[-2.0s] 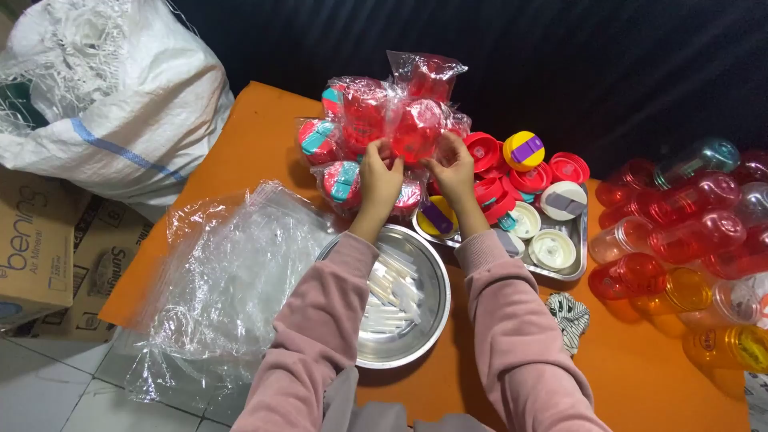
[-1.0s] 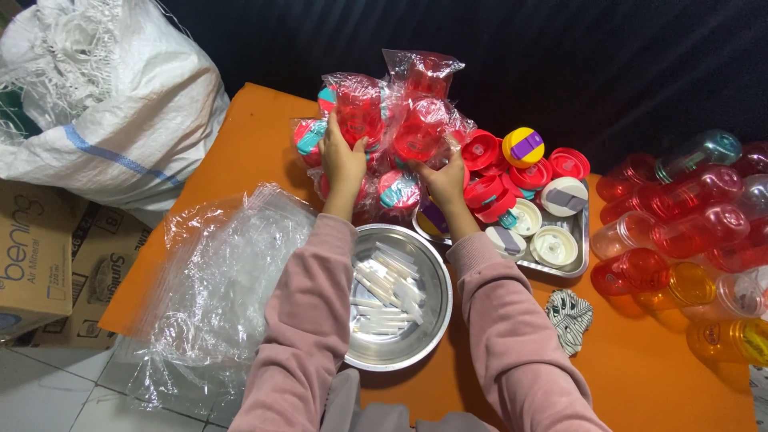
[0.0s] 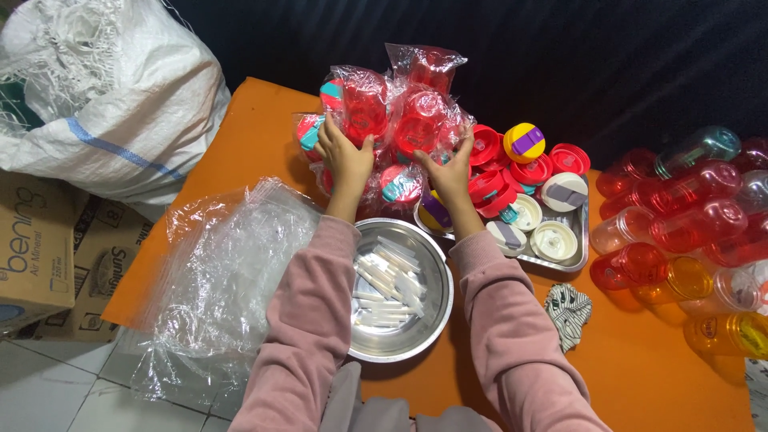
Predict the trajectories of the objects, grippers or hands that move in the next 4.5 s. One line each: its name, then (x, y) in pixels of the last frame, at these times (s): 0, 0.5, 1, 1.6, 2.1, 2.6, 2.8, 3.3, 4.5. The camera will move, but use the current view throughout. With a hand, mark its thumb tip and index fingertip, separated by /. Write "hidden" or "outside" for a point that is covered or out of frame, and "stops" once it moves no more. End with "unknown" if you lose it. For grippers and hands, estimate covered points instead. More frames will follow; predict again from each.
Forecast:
red translucent bottle without lid: (628, 266) (628, 266) (628, 266) (655, 269) (635, 274) (589, 277) (550, 282) (519, 301) (498, 283)
striped green and white cloth: (568, 314) (568, 314) (568, 314) (568, 314) (568, 314) (568, 314) (561, 316) (526, 304) (491, 290)
left hand: (373, 139)/(327, 113) (425, 185)/(395, 146) (588, 292)/(585, 259) (640, 298)/(625, 258) (630, 294)/(614, 261) (612, 305)/(567, 262) (554, 293)/(522, 263) (509, 291)/(508, 273) (482, 274)/(504, 276)
right hand: (410, 152)/(467, 125) (476, 176)/(505, 154) (599, 265)/(608, 255) (620, 291)/(655, 293) (609, 290)/(637, 287) (609, 325)/(619, 309) (610, 323)/(609, 307) (543, 334)/(537, 317) (495, 314)/(496, 304)

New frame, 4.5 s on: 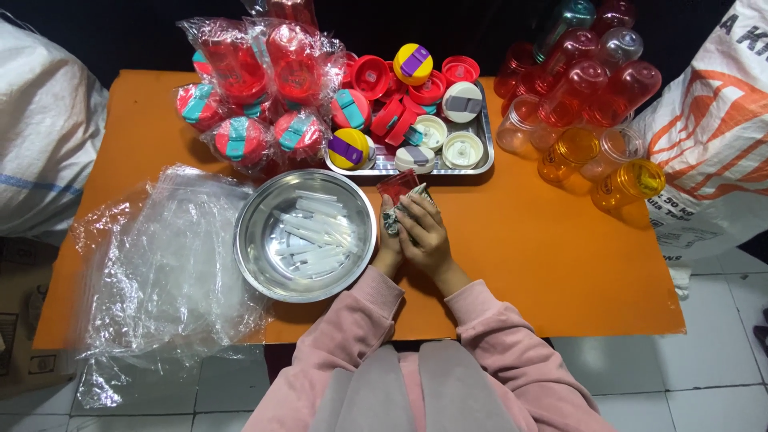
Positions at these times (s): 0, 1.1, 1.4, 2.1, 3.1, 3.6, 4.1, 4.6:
striped green and white cloth: (404, 210) (403, 212) (435, 213) (400, 222) (408, 213) (411, 210) (411, 210) (404, 213)
left hand: (387, 195)/(408, 191) (382, 190)/(403, 185) (391, 200)/(412, 193) (386, 198)/(401, 202) (382, 191)/(412, 187) (390, 194)/(425, 191) (397, 191)/(425, 187) (381, 191)/(415, 187)
right hand: (397, 222)/(393, 212) (392, 227)/(394, 214) (437, 215)/(430, 198) (398, 233)/(391, 226) (406, 229)/(401, 216) (413, 221)/(407, 208) (413, 220)/(407, 211) (402, 224)/(399, 218)

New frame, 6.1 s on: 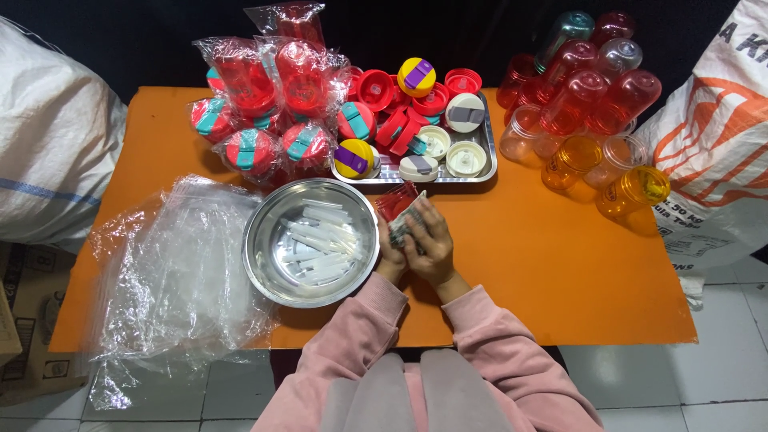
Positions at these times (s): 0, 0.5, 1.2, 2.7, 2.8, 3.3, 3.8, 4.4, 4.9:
red translucent bottle without lid: (400, 208) (402, 215) (408, 210) (412, 215) (412, 211) (408, 215) (408, 209) (415, 219) (414, 212)
striped green and white cloth: (407, 222) (420, 221) (425, 218) (427, 219) (421, 219) (421, 224) (415, 227) (434, 227) (424, 230)
left hand: (373, 207)/(408, 195) (378, 209)/(403, 195) (388, 207)/(417, 197) (387, 205)/(420, 201) (393, 206)/(417, 194) (383, 208)/(419, 193) (399, 203)/(406, 192) (400, 209)/(429, 217) (407, 208)/(424, 207)
right hand: (406, 232)/(406, 217) (428, 226)/(423, 206) (430, 216)/(427, 202) (437, 217)/(431, 203) (428, 220)/(427, 207) (438, 219)/(426, 203) (420, 225)/(417, 207) (442, 219)/(437, 203) (440, 216)/(431, 205)

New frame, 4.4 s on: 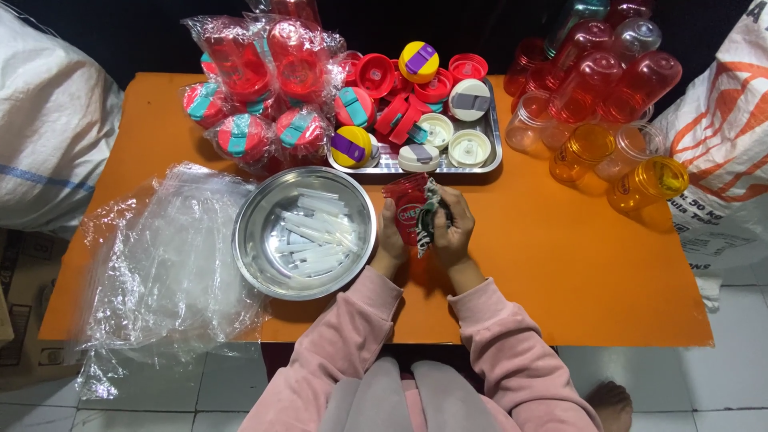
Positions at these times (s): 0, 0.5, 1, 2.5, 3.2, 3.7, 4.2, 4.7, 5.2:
red translucent bottle without lid: (409, 208) (410, 201) (413, 207) (404, 201) (399, 196) (407, 196) stops
striped green and white cloth: (430, 217) (419, 219) (431, 218) (417, 219) (410, 206) (429, 204) (413, 207) (423, 216) (420, 212)
left hand: (393, 197)/(424, 206) (402, 196)/(421, 196) (400, 195)/(419, 197) (385, 186)/(414, 187) (384, 186)/(408, 182) (392, 192)/(396, 173) (389, 196)/(405, 178) (409, 202)/(398, 179) (405, 200)/(397, 181)
right hand: (439, 209)/(433, 192) (436, 205)/(427, 193) (447, 202)/(437, 191) (428, 209)/(423, 191) (407, 217)/(407, 196) (436, 202)/(430, 182) (415, 217)/(408, 207) (425, 208)/(431, 205) (422, 211)/(416, 202)

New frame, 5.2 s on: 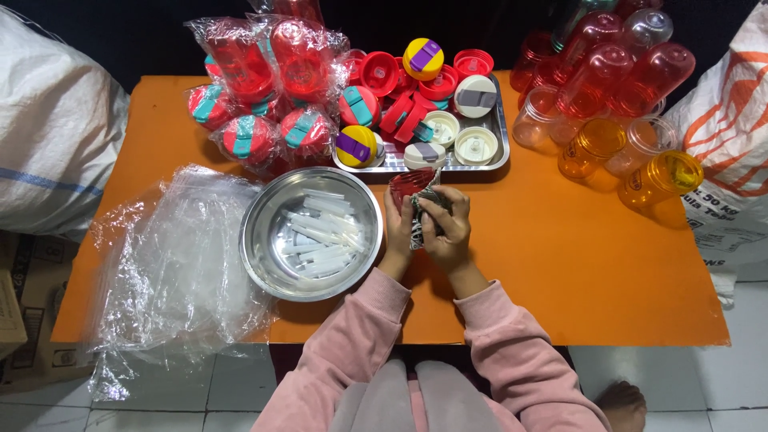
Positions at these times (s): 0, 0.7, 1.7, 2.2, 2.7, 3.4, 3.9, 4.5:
striped green and white cloth: (425, 211) (433, 218) (422, 216) (412, 220) (416, 215) (416, 218) (417, 214) (423, 207)
left hand: (410, 199)/(401, 179) (416, 197)/(409, 176) (416, 192)/(412, 176) (394, 182)/(401, 173) (388, 190)/(402, 184) (400, 183)/(429, 189) (402, 187)/(431, 193) (395, 188)/(427, 186)
right hand: (427, 211)/(421, 202) (438, 198)/(442, 191) (435, 203)/(429, 191) (417, 213)/(411, 207) (429, 207)/(428, 189) (419, 213)/(417, 194) (427, 208)/(426, 190) (411, 217)/(415, 197)

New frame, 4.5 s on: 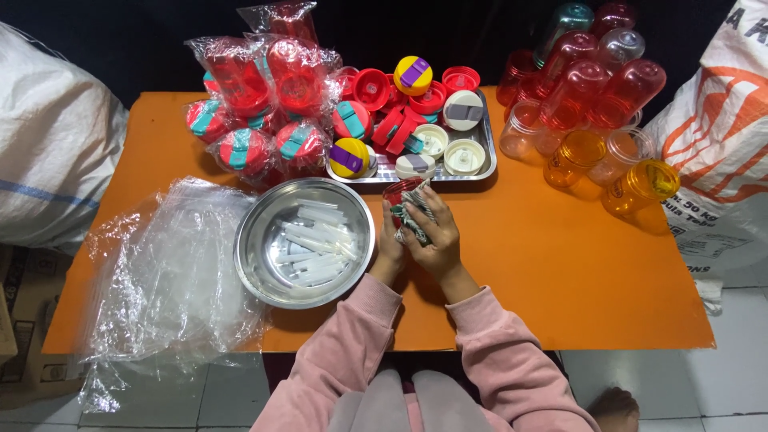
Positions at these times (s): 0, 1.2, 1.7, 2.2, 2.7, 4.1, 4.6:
striped green and white cloth: (414, 215) (451, 205) (452, 208) (438, 211) (442, 212) (408, 220) (423, 217)
left hand: (386, 198)/(418, 196) (390, 197)/(418, 190) (393, 197)/(421, 193) (396, 199)/(418, 196) (384, 191)/(415, 192) (380, 205)/(390, 200) (394, 202)/(407, 188)
right hand: (402, 225)/(406, 205) (461, 216)/(441, 222) (446, 210)/(448, 192) (415, 219)/(444, 191) (434, 210)/(435, 196) (402, 227)/(408, 204) (426, 220)/(433, 193)

